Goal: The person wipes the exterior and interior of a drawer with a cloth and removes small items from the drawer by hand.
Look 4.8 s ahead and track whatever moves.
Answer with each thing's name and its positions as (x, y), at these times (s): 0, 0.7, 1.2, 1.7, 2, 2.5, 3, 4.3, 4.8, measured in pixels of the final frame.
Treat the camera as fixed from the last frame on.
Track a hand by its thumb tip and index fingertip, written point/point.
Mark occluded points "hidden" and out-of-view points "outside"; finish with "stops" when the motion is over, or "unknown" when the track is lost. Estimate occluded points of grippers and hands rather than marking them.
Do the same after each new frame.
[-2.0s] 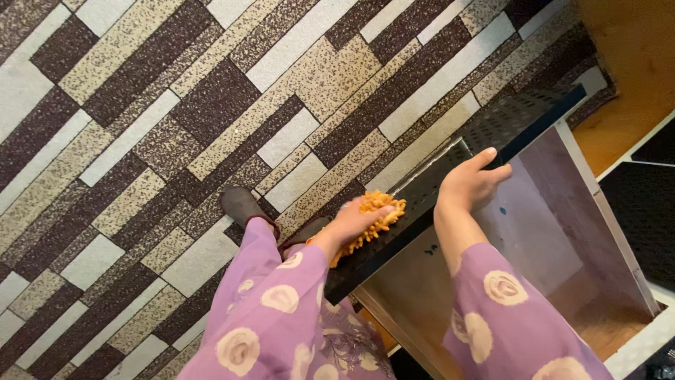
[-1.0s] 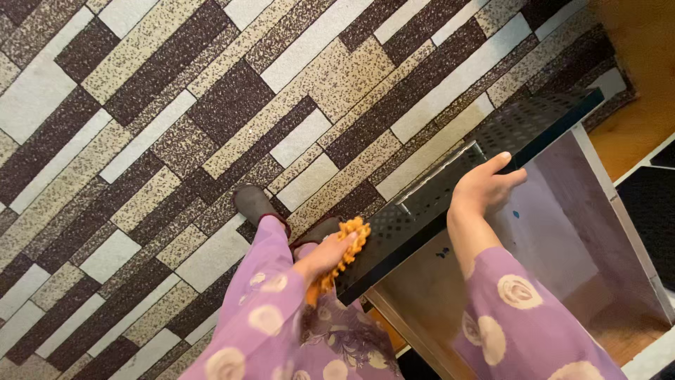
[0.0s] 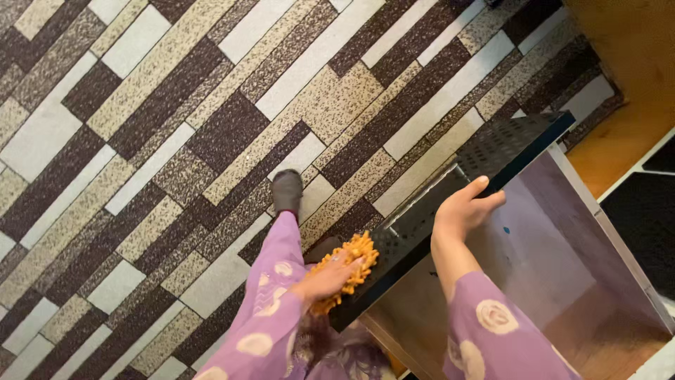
orange chenille dusting mitt: (351, 266) (365, 237) (365, 231) (377, 206) (370, 225) (401, 195) (426, 173) (410, 184) (381, 200)
left hand: (362, 262)/(359, 250) (388, 227)/(376, 222) (392, 222)/(379, 217) (380, 204)/(377, 199) (378, 238)/(376, 230) (405, 204)/(396, 203) (430, 184)/(417, 180) (410, 171)/(417, 175) (394, 212)/(386, 202)
right hand: (484, 180)/(495, 187) (520, 145)/(520, 157) (502, 134)/(517, 152) stops

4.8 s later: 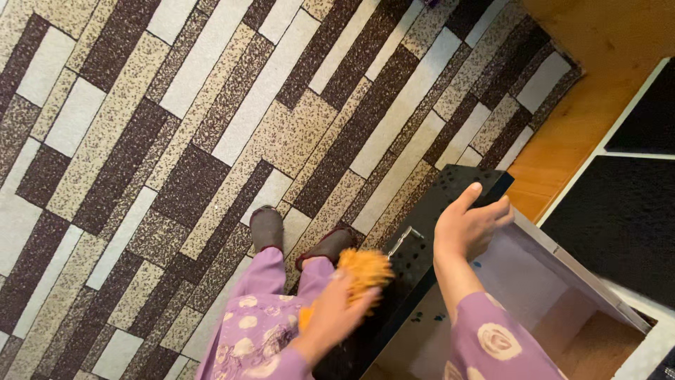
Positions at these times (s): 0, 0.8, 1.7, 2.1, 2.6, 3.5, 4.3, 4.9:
orange chenille dusting mitt: (360, 277) (383, 253) (384, 262) (335, 309) (361, 290) (364, 277) (474, 184) (487, 168)
left hand: (374, 292)/(366, 276) (403, 256)/(402, 241) (403, 267)/(410, 253) (388, 288)/(386, 283) (391, 290)/(396, 270) (365, 285)/(359, 268) (471, 204)/(460, 176) (473, 193)/(474, 167)
right hand: (477, 187)/(506, 198) (475, 187)/(505, 197) (472, 188)/(505, 197) (471, 189)/(505, 198) (470, 191)/(503, 201) (502, 208)/(504, 205) (529, 168)/(504, 167) (522, 163)/(505, 165)

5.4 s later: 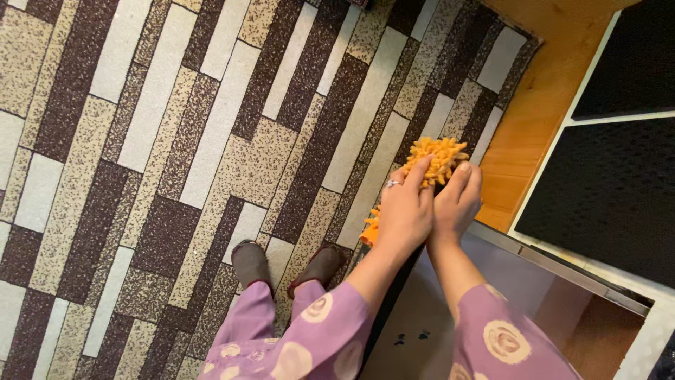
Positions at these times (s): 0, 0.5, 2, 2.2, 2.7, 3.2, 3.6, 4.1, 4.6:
orange chenille dusting mitt: (430, 169) (370, 285) (385, 222) (412, 221) (366, 242) (398, 254) (322, 297) (388, 221) outside
left hand: (420, 190)/(419, 165) (355, 322)/(360, 290) (310, 300)/(323, 288) (286, 281)/(298, 273) (263, 267)/(276, 260) (255, 271)/(265, 264) (255, 263)/(266, 256) (247, 262)/(258, 256) (242, 257)/(252, 252)
right hand: (466, 165)/(453, 169) (471, 168)/(452, 168) (385, 253)/(383, 221) (414, 233)/(417, 213) (380, 251)/(377, 247) (357, 273)/(367, 271) (313, 282)/(312, 279) (379, 239)/(389, 222) outside

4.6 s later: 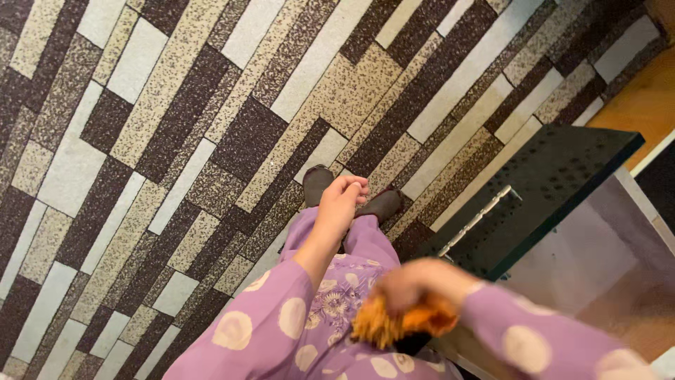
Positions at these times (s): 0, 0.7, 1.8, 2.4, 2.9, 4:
orange chenille dusting mitt: (399, 319) (503, 178) (402, 309) (477, 202) (474, 197) (404, 314)
left hand: (357, 184)/(365, 182) (356, 189)/(364, 187) (378, 191)/(387, 190) (356, 204)/(364, 202) stops
right hand: (399, 314)/(377, 313) (490, 201)/(492, 189) (406, 324)/(401, 308) (482, 206)/(463, 201) (478, 192)/(479, 187) (387, 328)/(386, 323)

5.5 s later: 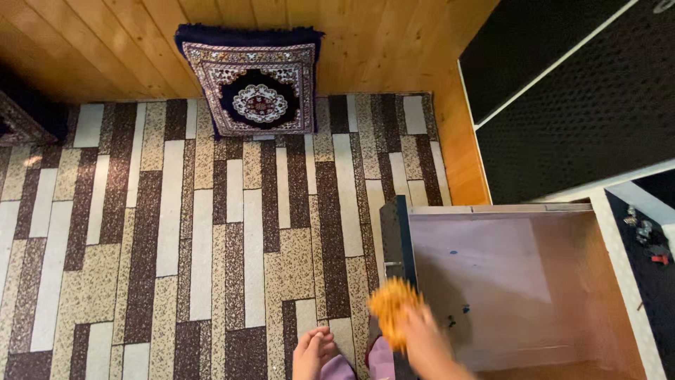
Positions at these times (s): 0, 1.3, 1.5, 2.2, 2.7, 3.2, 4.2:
orange chenille dusting mitt: (394, 309) (384, 266) (385, 209) outside outside outside (488, 373)
left hand: (319, 332)/(325, 327) (334, 323)/(342, 319) (326, 328)/(334, 325) (328, 342)/(337, 339) outside outside/(398, 371) outside/(389, 359)
right hand: (412, 334)/(397, 320) (390, 293)/(390, 268) (383, 226)/(385, 198) outside outside outside (513, 370)/(512, 362)

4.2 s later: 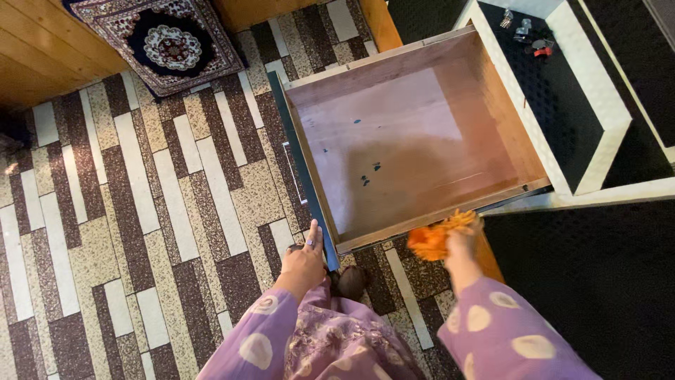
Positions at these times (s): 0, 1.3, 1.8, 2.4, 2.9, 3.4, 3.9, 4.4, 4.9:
orange chenille dusting mitt: (438, 236) (295, 263) (242, 233) (226, 242) (218, 226) (327, 222) (372, 317) (341, 223) (306, 112)
left hand: (319, 271)/(316, 228) (245, 251)/(253, 236) (202, 229)/(213, 215) (196, 251)/(191, 199) (213, 253)/(195, 222) (232, 271)/(241, 258) (214, 250)/(224, 243) (211, 224)/(219, 221) (220, 208)/(226, 207)
right hand: (460, 226)/(458, 220) (316, 247)/(314, 231) (253, 249)/(265, 207) (253, 225)/(269, 188) (270, 220)/(289, 195) (336, 229)/(330, 198) (376, 306)/(370, 295) (346, 242)/(332, 216) (312, 123)/(298, 105)

